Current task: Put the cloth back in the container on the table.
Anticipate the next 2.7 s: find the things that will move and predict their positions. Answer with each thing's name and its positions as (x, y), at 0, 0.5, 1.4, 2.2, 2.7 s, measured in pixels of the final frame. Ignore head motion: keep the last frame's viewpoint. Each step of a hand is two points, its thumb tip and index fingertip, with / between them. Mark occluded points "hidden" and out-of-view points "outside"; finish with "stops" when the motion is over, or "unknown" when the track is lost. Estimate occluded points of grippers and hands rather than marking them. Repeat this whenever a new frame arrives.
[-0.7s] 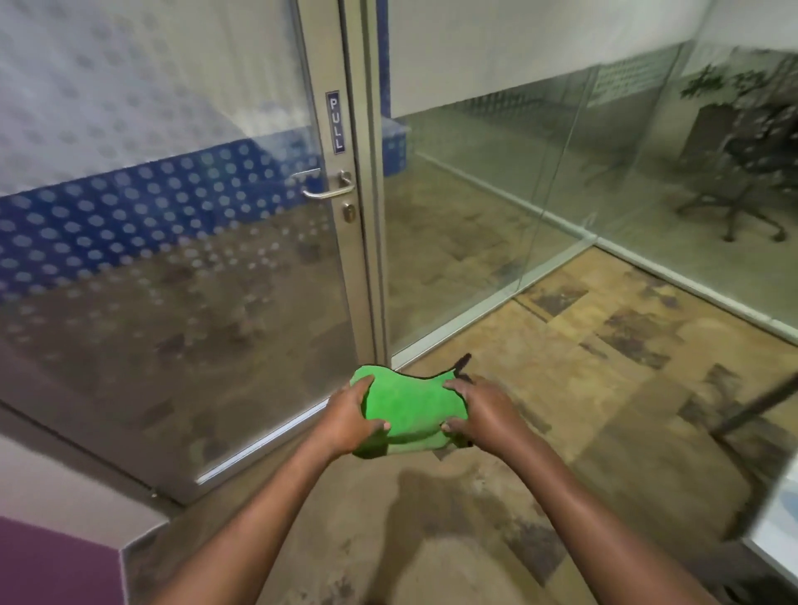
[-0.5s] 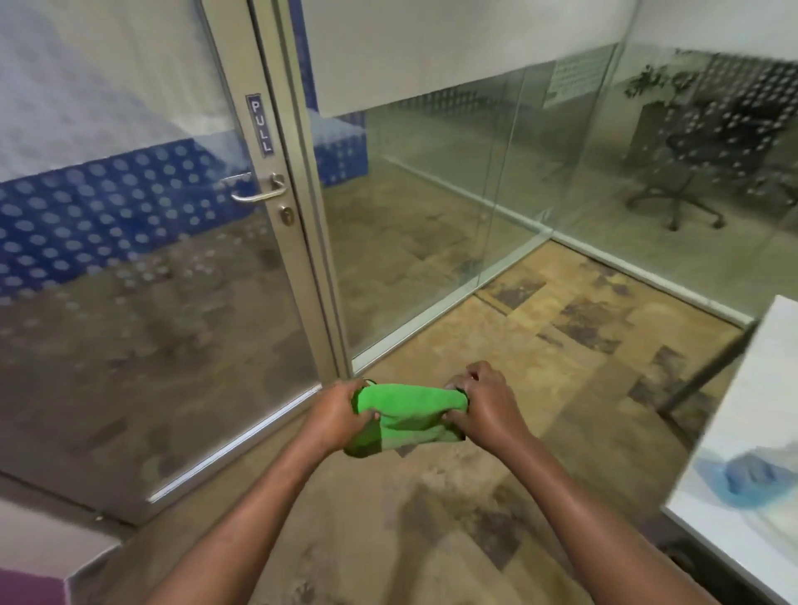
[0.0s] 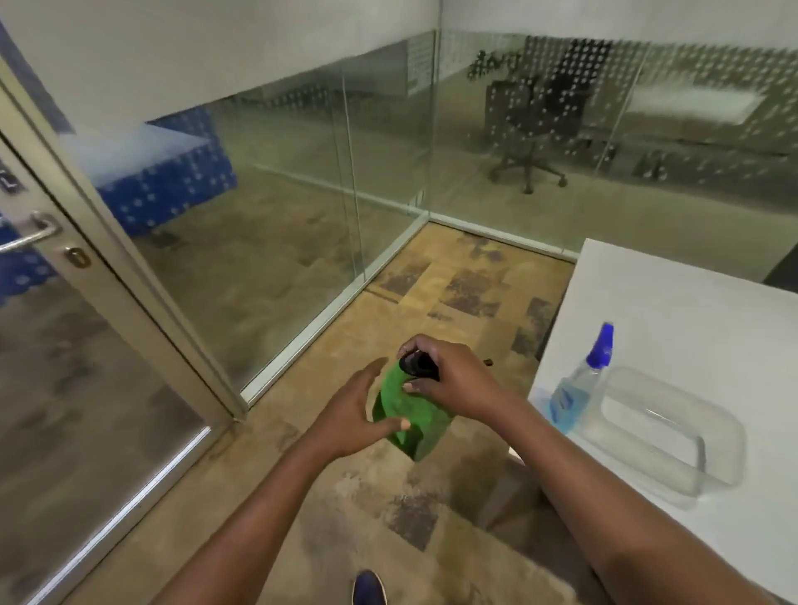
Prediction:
green cloth with black trim: (411, 409) (491, 328) (727, 362) (695, 421) (667, 427)
left hand: (409, 423)/(391, 361) (495, 313)/(495, 298) (588, 303)/(591, 299) (607, 376)/(577, 363) (610, 372)/(587, 364)
right hand: (405, 387)/(402, 360) (515, 285)/(558, 247) (733, 346)/(750, 344) (718, 400)/(742, 393) (664, 433)/(664, 431)

